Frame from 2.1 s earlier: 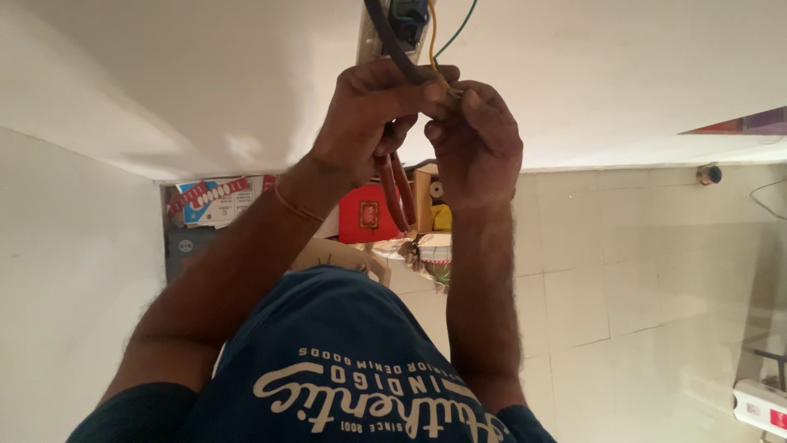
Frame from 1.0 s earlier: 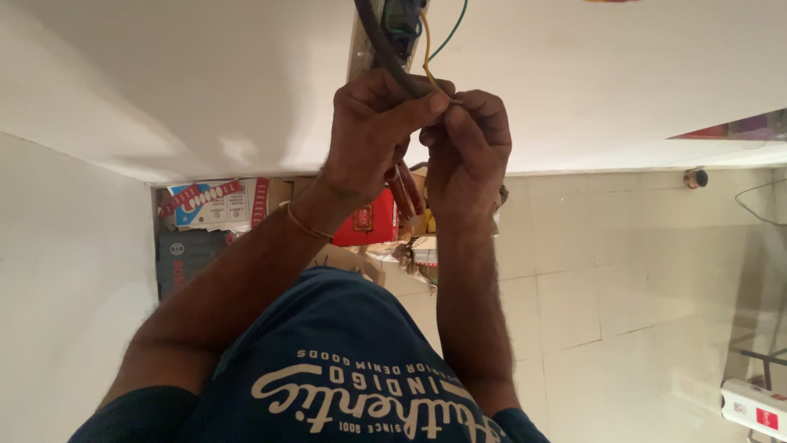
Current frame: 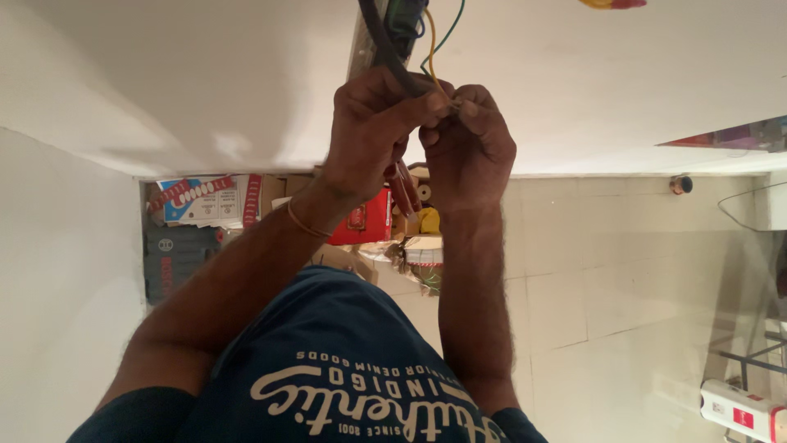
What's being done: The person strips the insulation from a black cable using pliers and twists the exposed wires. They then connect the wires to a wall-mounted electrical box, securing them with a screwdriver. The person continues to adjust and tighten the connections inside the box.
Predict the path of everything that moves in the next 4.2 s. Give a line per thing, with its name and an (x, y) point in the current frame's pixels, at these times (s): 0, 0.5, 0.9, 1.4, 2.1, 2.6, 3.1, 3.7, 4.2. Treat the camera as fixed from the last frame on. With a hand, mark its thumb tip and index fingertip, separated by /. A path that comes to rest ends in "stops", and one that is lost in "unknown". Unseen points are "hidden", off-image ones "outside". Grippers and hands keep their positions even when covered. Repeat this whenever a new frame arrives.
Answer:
red-handled pliers: (398, 178) (395, 179) (394, 180) (395, 179) (391, 180) (390, 186) (384, 180) (382, 179) (377, 173)
left hand: (433, 99)/(432, 101) (432, 100)/(426, 105) (433, 100)/(431, 103) (434, 96)/(427, 104) (429, 94)/(424, 101) (429, 99)/(414, 102) (436, 101)/(416, 87) stops
right hand: (473, 104)/(461, 106) (476, 105)/(466, 99) (472, 105)/(463, 100) (469, 107)/(464, 99) (449, 110)/(454, 108) (443, 101)/(448, 98) (457, 118)/(449, 125) (447, 103)/(454, 103) (451, 122)/(440, 131)

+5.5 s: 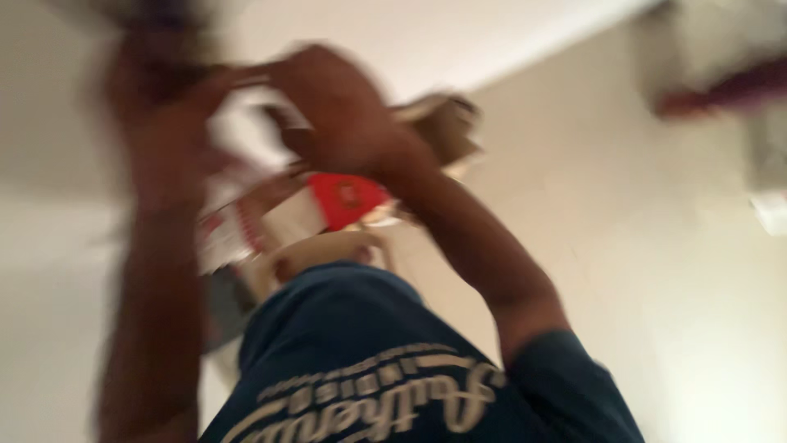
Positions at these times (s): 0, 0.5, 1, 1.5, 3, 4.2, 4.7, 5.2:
red-handled pliers: (228, 166) (226, 162) (225, 156) (374, 133) (290, 42) (278, 6) (284, 54) (354, 113)
thick black cable: (166, 55) (156, 42) (143, 24) (126, 3) outside outside outside outside
right hand: (264, 115)/(246, 80) (254, 111)/(251, 103) (242, 165)/(250, 101) (365, 182)/(353, 149) (294, 41)/(265, 11) outside (278, 58)/(277, 69) (347, 165)/(333, 116)

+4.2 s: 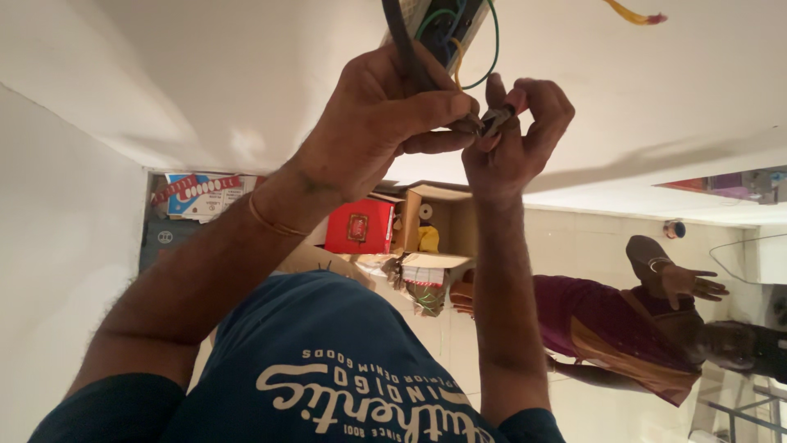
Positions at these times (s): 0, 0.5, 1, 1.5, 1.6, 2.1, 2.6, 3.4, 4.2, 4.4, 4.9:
red-handled pliers: (499, 121) (470, 144) (478, 203) (513, 270) (513, 272) (490, 283) (470, 297) (487, 171) (499, 101) (497, 103) (476, 126)
thick black cable: (407, 55) (409, 56) (423, 58) hidden hidden hidden hidden (388, 29) (378, 18) stops
left hand: (452, 100)/(451, 82) (460, 102)/(448, 87) (467, 99)/(460, 83) (375, 92)/(384, 88) (362, 93)/(370, 88) (260, 62)/(277, 64) (314, 87)/(301, 80) (440, 75)/(434, 68) (431, 77)/(422, 71) stops
right hand: (487, 100)/(496, 107) (466, 146)/(455, 150) (448, 237)/(463, 197) (495, 267)/(521, 257) (494, 267)/(518, 259) (475, 283)/(517, 274) (478, 300)/(485, 295) (479, 190)/(475, 175) (492, 71)/(510, 84) (492, 82)/(505, 84) (477, 114)/(480, 123)

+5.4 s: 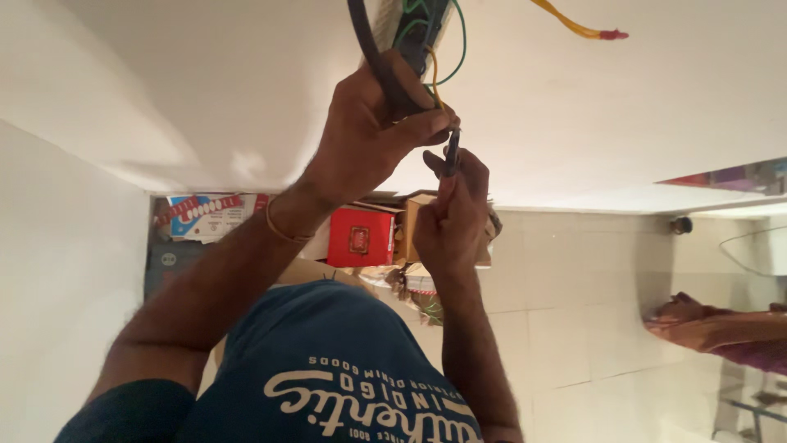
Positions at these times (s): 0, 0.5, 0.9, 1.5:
red-handled pliers: (449, 175) (452, 184) (471, 193) (494, 146)
right hand: (445, 191)/(437, 167) (438, 228)/(429, 193) (475, 244)/(459, 229) (496, 150)/(506, 112)

